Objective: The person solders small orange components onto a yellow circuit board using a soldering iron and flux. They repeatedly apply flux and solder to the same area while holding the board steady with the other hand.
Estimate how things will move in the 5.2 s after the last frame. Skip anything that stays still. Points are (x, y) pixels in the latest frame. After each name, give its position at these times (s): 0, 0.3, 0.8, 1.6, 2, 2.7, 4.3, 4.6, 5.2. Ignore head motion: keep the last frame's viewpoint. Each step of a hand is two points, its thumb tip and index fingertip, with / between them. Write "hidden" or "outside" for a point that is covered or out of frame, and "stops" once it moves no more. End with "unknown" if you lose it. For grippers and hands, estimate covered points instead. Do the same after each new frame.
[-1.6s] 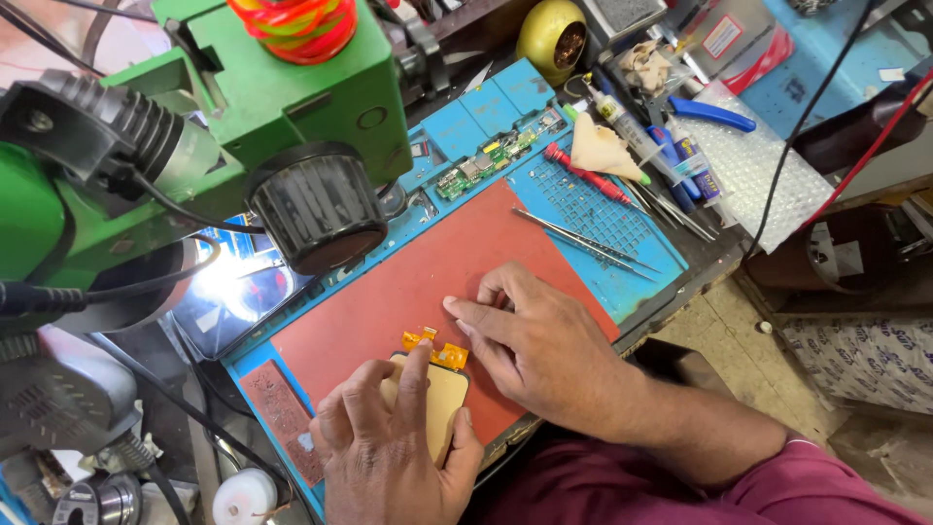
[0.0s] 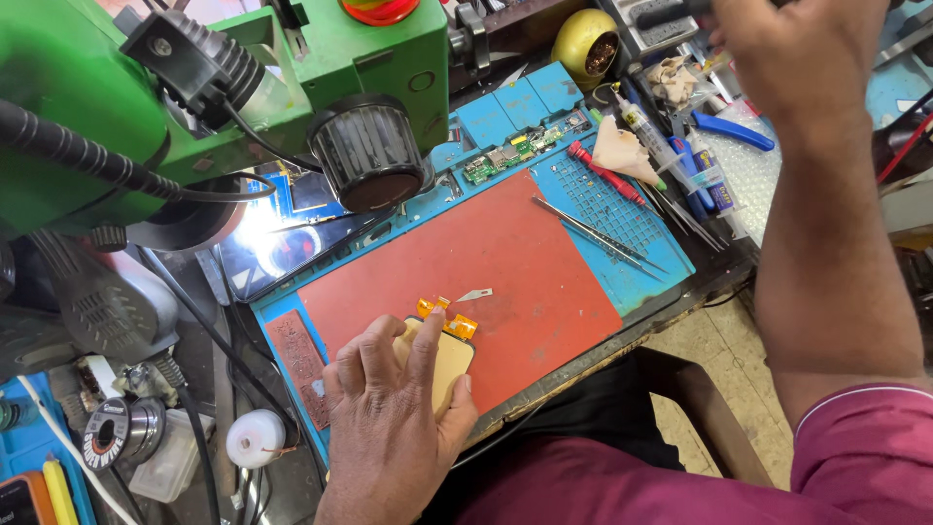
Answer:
black soldering iron: (700, 7) (696, 39) (696, 47) (741, 109) (704, 74) (703, 64) hidden (520, 247) (598, 305)
left hand: (463, 389)/(434, 312) (464, 387)/(432, 310) (469, 381)/(436, 309) (467, 379)/(431, 303) (468, 379)/(433, 307) (467, 379)/(431, 307) (471, 360)/(432, 292) (466, 362)/(423, 301) (460, 366)/(426, 294)
right hand: outside/(724, 4) (665, 41)/(658, 39) (672, 53)/(669, 48) (723, 97)/(717, 88) (658, 68)/(650, 53) (659, 65)/(652, 42) unknown

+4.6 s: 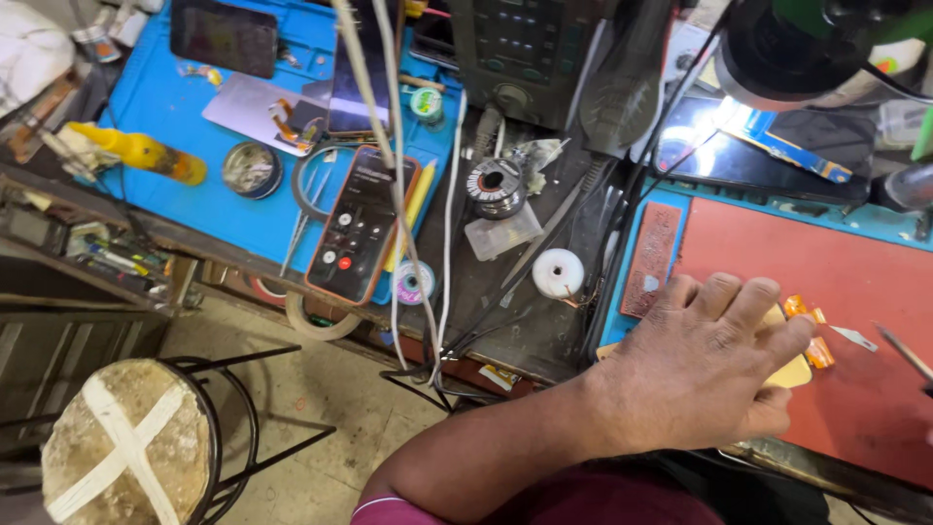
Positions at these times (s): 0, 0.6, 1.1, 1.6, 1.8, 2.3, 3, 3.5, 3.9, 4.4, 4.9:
black soldering iron: (911, 359) outside outside outside outside outside outside outside outside outside outside
left hand: (779, 403)/(813, 322) (788, 404)/(833, 320) stops
right hand: (874, 362)/(882, 350) (907, 418)/(918, 390) (892, 399)/(902, 373) (890, 401)/(904, 372) (892, 400)/(906, 372) (895, 407)/(907, 378) (901, 414)/(912, 385) (900, 412)/(912, 385) (898, 408)/(910, 381) (894, 396)/(906, 365) (891, 395)/(906, 364)

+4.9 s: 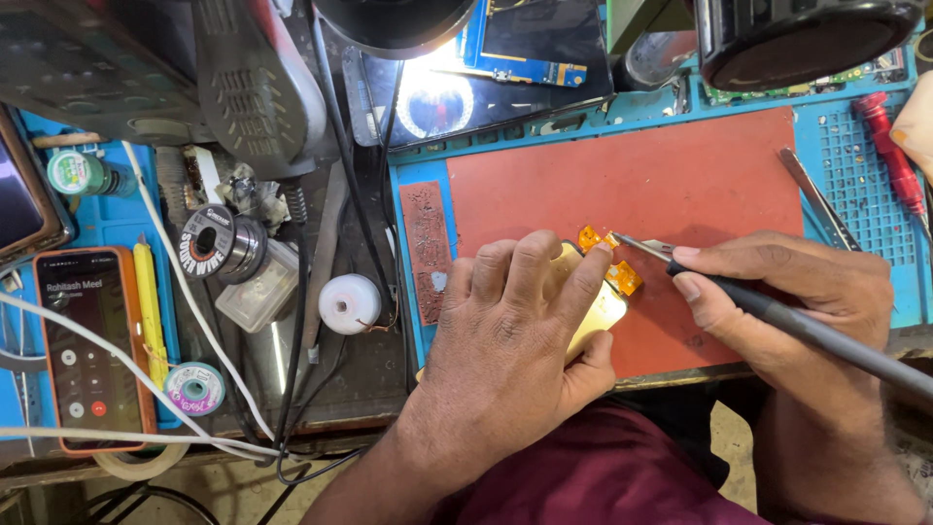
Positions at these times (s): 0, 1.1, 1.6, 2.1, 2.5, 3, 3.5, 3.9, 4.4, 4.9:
black soldering iron: (784, 318) (790, 325) (792, 325) (794, 321) (790, 321) (798, 324) (800, 322) (804, 326) (816, 331) (807, 325)
right hand: (688, 283)/(691, 246) (686, 287)/(691, 254) (691, 291)/(692, 258) (693, 292)/(693, 257) (690, 287)/(692, 257) (694, 291)/(695, 260) (697, 293)/(700, 259) (701, 296)/(703, 262) (717, 293)/(723, 265) (697, 284)/(718, 256)

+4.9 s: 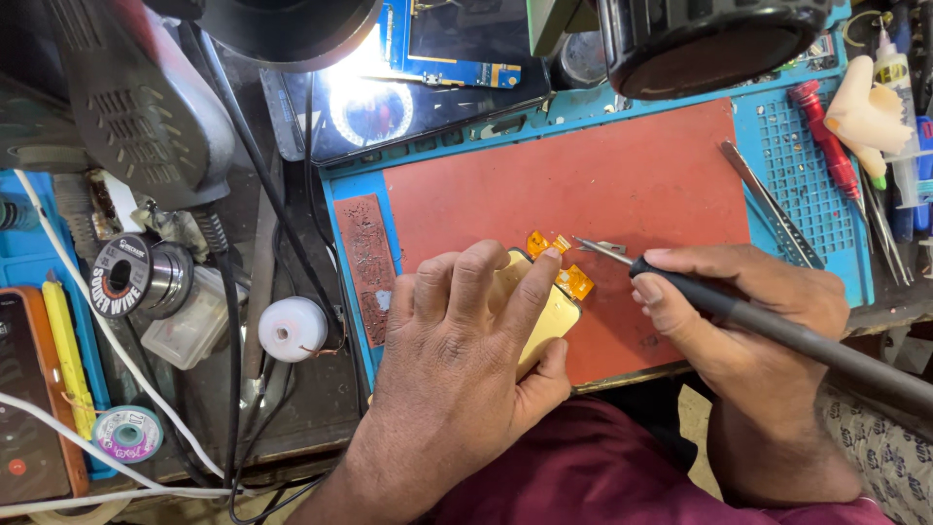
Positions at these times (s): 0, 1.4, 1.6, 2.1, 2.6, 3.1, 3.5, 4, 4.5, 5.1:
black soldering iron: (755, 318) (754, 318) (752, 317) (751, 312) (754, 306) (750, 305) stops
right hand: (649, 282)/(668, 253) (643, 284)/(661, 253) (643, 282)/(662, 252) (641, 277)/(654, 251) (643, 273)/(653, 247) stops

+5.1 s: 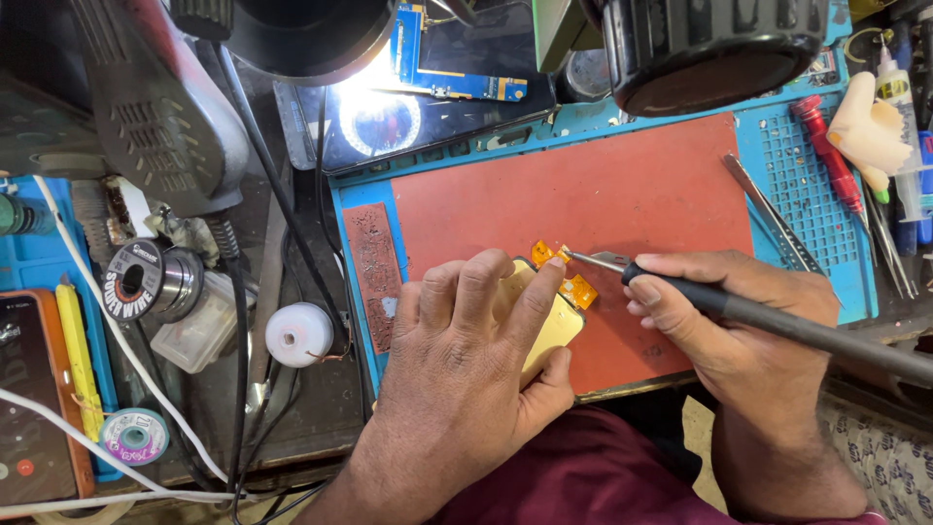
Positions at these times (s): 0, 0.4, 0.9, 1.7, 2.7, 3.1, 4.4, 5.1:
black soldering iron: (754, 312) (761, 312) (760, 311) (770, 306) (766, 311) outside hidden hidden
left hand: (559, 360)/(554, 261) (559, 360)/(554, 259) (560, 361)/(554, 261) (560, 361)/(554, 260) (561, 361)/(556, 260) (546, 360)/(551, 267) (580, 353)/(565, 262) (565, 434)/(573, 400)
right hand: (647, 281)/(655, 255) (649, 279)/(656, 256) (654, 277)/(661, 257) (660, 278)/(664, 258) (658, 280)/(664, 261) (861, 282)/(864, 259) unknown

